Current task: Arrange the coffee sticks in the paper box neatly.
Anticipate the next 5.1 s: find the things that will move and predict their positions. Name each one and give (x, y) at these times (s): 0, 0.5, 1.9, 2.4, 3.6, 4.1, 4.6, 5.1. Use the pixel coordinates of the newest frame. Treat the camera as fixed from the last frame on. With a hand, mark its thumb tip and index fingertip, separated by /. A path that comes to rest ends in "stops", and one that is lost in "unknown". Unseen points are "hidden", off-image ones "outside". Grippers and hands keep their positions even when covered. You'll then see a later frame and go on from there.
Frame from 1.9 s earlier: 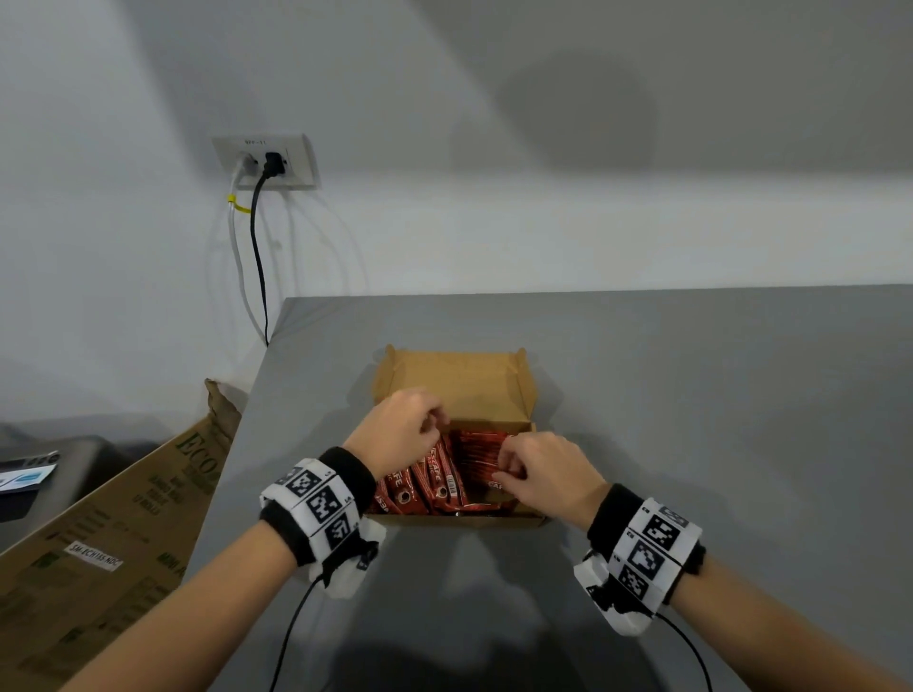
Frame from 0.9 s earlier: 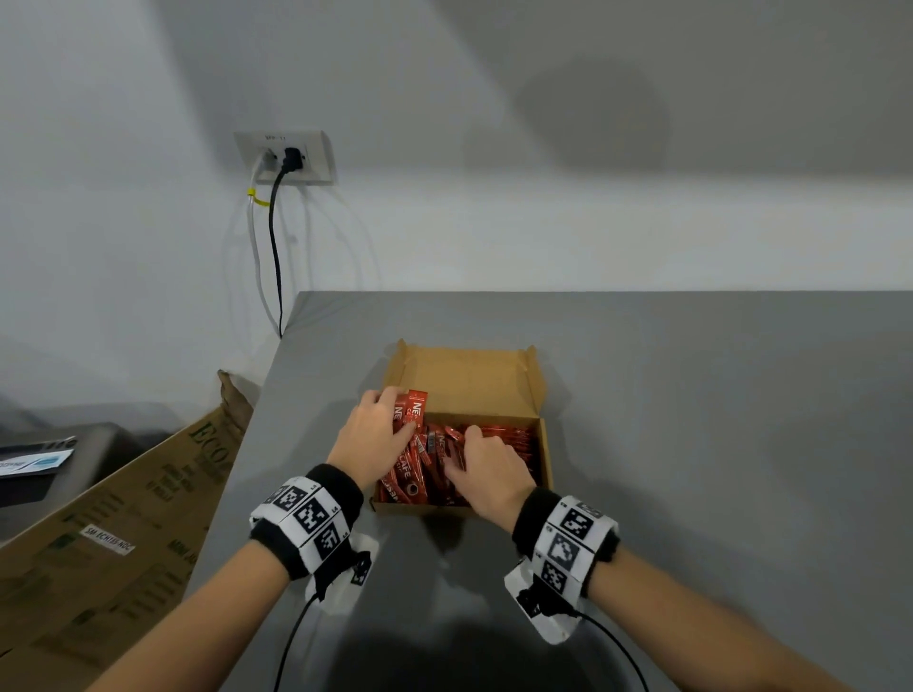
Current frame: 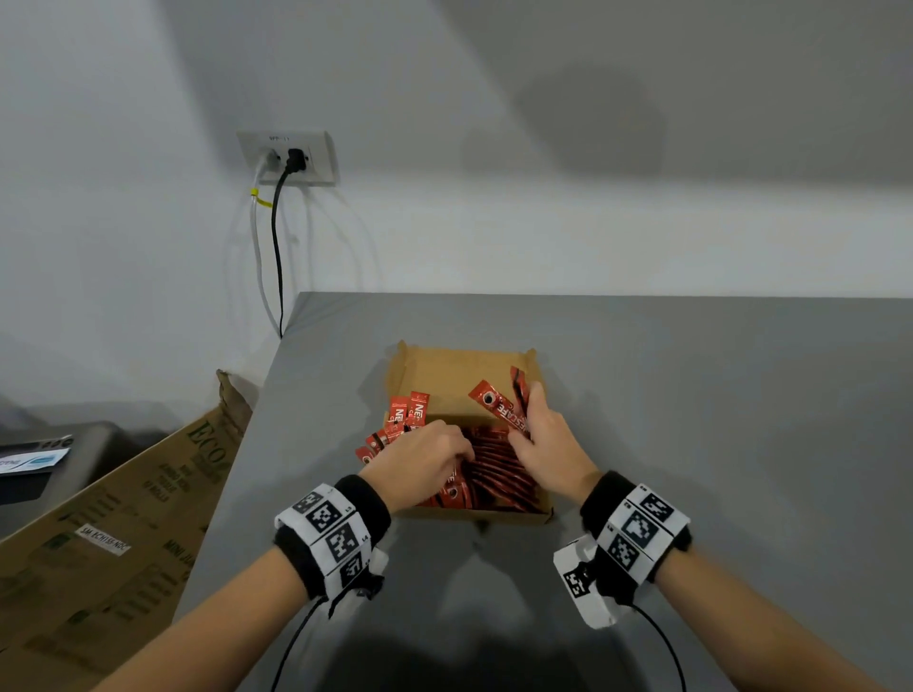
bunch of red coffee sticks: (504, 405) (501, 460) (525, 434) (518, 444) (520, 461) (523, 464) (526, 470) (516, 470)
left hand: (457, 444)/(479, 444) (486, 474)/(481, 464) (493, 463)/(489, 449) (497, 465)/(482, 450) (494, 462)/(484, 452) (506, 472)/(502, 467) (499, 470)/(497, 470) (487, 472)/(494, 452)
right hand: (507, 424)/(515, 410) (501, 494)/(516, 445) (530, 446)/(538, 436) (527, 442)/(523, 441) (508, 469)/(511, 456) (507, 474)/(517, 462) (524, 475)/(534, 475) (520, 475)/(518, 460)

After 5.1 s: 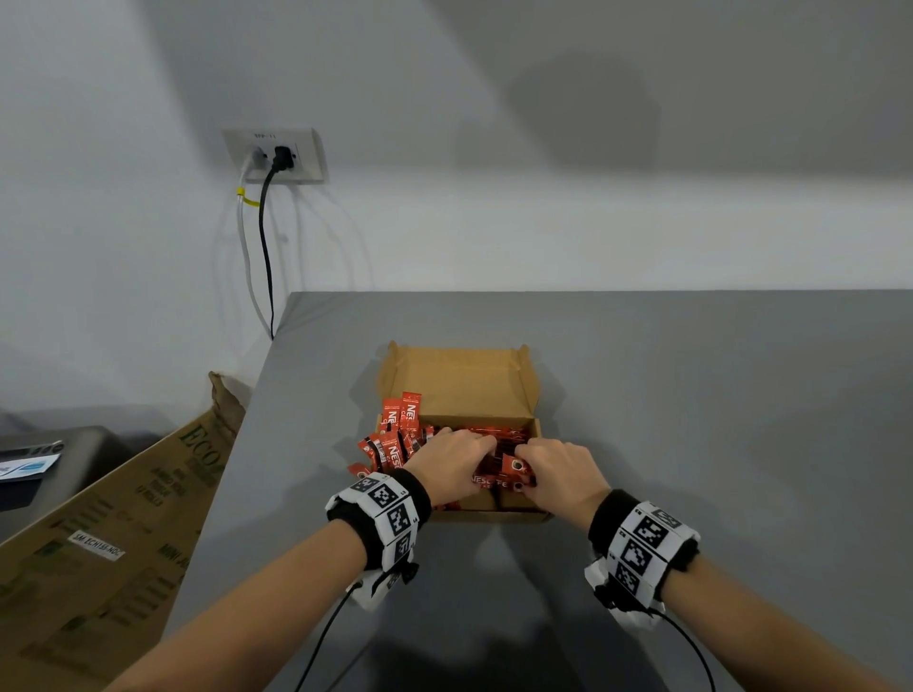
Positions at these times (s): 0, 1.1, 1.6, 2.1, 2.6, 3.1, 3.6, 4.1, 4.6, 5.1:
bunch of red coffee sticks: (511, 469) (516, 450) (509, 459) (508, 469) (507, 469) (497, 474) (491, 473) (490, 469) (494, 473) (498, 473)
red Nescafe coffee stick: hidden hidden hidden (532, 435) (522, 433) (511, 447) (506, 459) hidden hidden hidden
left hand: (482, 473)/(488, 452) (488, 471)/(490, 449) (487, 476)/(487, 459) (488, 476)/(489, 455) (489, 476)/(487, 460) (492, 478)/(491, 446) (492, 481)/(485, 455) (467, 471)/(482, 461) (484, 481)/(472, 475) (471, 475)/(474, 481)
right hand: (515, 474)/(513, 460) (512, 446)/(508, 449) (518, 439)/(527, 443) (537, 437)/(520, 420) (527, 438)/(527, 423) (520, 460)/(518, 419) (515, 470)/(513, 454) (514, 476)/(498, 479) (505, 482)/(508, 477) (522, 474)/(523, 481)

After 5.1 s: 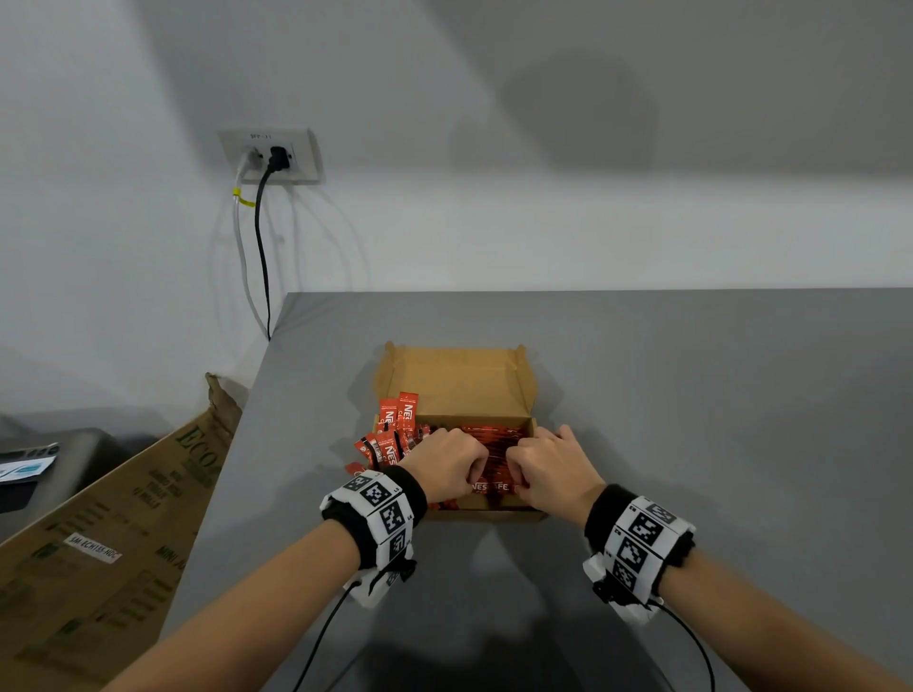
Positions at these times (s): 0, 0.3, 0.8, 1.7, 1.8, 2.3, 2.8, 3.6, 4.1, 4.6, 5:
handful of red coffee sticks: hidden hidden (396, 459) (401, 437) (398, 438) (418, 397) (409, 401) (382, 388) (407, 416) (432, 469) (399, 416)
left hand: (468, 474)/(471, 480) (474, 480)/(475, 482) (372, 390)/(370, 384) (383, 403)/(398, 400) (379, 397)/(384, 385) (457, 407)/(435, 374) (433, 409)/(449, 408) (401, 384)/(407, 388) (415, 424)/(407, 427) (426, 497)/(425, 470) (398, 423)/(397, 422)
right hand: (519, 473)/(520, 479) (520, 477)/(521, 483) (457, 454)/(462, 433) (392, 466)/(407, 432) (397, 458)/(406, 426) (399, 416)/(402, 420) (392, 452)/(426, 348) (421, 449)/(448, 450) (426, 445)/(436, 440) (457, 455)/(446, 440) (483, 391)/(492, 404)

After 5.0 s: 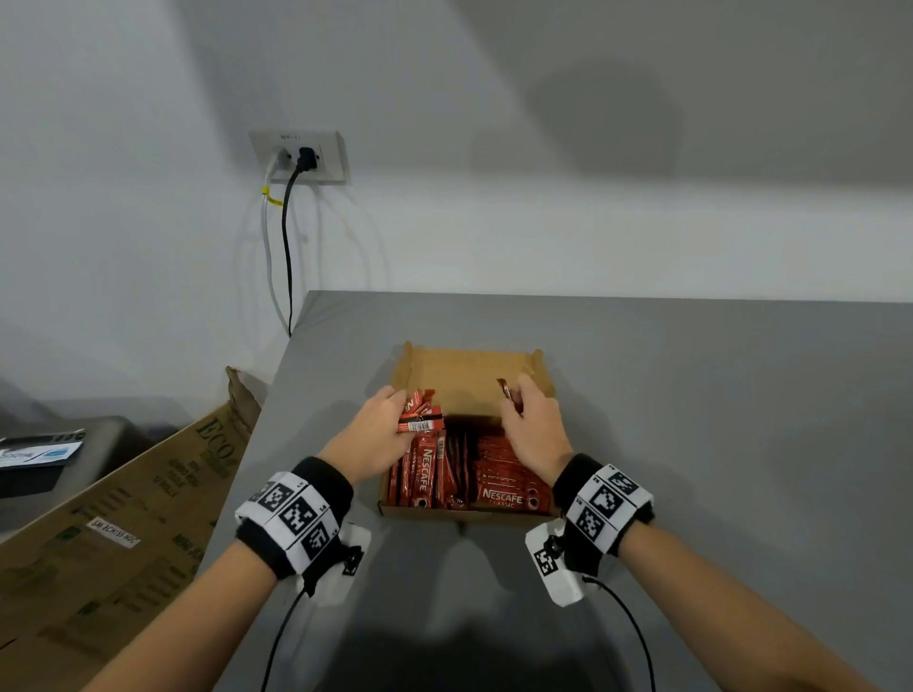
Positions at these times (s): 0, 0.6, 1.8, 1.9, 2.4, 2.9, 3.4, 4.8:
handful of red coffee sticks: (417, 415) (428, 412) (442, 406) (480, 450) (500, 487) (493, 471) (488, 451) (495, 473)
red Nescafe coffee stick: (508, 394) (465, 442) (504, 413) (512, 419) (528, 464) (520, 489) (510, 487) hidden
left hand: (416, 422)/(414, 421) (434, 418)/(431, 424) (452, 416)/(450, 403) (480, 464)/(481, 447) (509, 491)/(497, 468) (499, 485)/(488, 467) (468, 463)/(478, 456) (490, 488)/(492, 469)
right hand: (501, 393)/(509, 407) (461, 447)/(474, 432) (514, 432)/(515, 420) (524, 434)/(523, 425) (536, 478)/(538, 473) (531, 495)/(532, 492) (522, 493)/(524, 486) (536, 436)/(534, 439)

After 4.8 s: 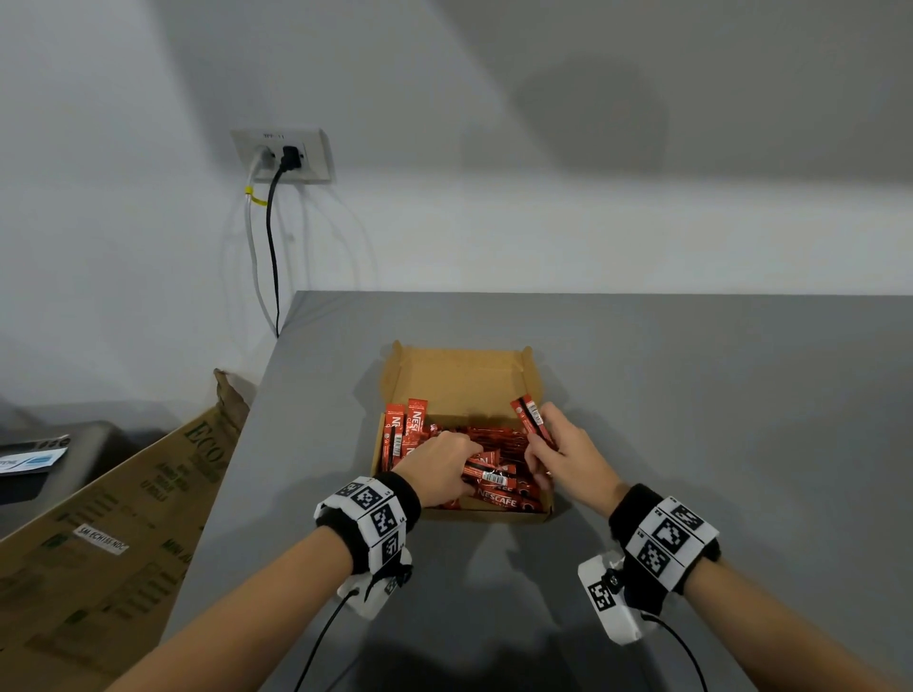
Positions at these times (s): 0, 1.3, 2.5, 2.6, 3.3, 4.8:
handful of red coffee sticks: (485, 471) (487, 461) (484, 442) (469, 433) (424, 385) (470, 443)
red Nescafe coffee stick: (534, 424) (503, 493) (499, 500) (499, 500) (499, 500) hidden
red Nescafe coffee stick: hidden hidden hidden hidden (494, 403) (504, 464)
left hand: (481, 485)/(482, 467) (476, 480)/(481, 471) (488, 454)/(487, 447) (473, 450)/(475, 447) (429, 391)/(430, 393) (480, 479)/(474, 443)
right hand: (525, 433)/(523, 436) (514, 504)/(512, 491) (499, 422)/(495, 421) (499, 424)/(490, 399) (527, 393)/(524, 405) (501, 461)/(498, 451)

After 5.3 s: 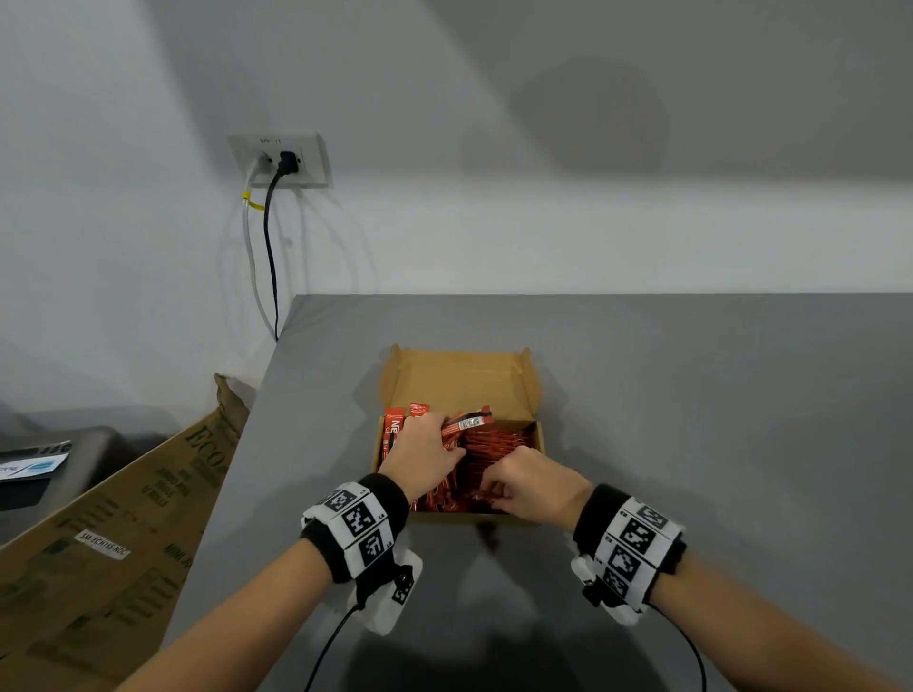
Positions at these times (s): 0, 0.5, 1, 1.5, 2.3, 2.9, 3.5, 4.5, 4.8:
handful of red coffee sticks: (464, 425) (472, 459) (472, 456) (458, 415) (449, 403) (440, 400) (460, 436) (464, 447) (444, 421)
red Nescafe coffee stick: hidden hidden hidden hidden (478, 404) (503, 391) (500, 464) hidden hidden
left hand: (463, 441)/(456, 434) (465, 502)/(463, 471) (464, 487)/(463, 460) (480, 444)/(477, 424) (475, 414)/(484, 411) (445, 408)/(452, 398) (466, 459)/(464, 459) (460, 481)/(454, 481) (446, 442)/(437, 450)
right hand: (494, 494)/(484, 492) (499, 496)/(496, 496) (497, 500)/(500, 490) (477, 431)/(479, 382) (477, 408)/(504, 352) (510, 384)/(507, 390) (502, 471)/(499, 460) (485, 494)/(494, 498) (436, 580)/(403, 571)

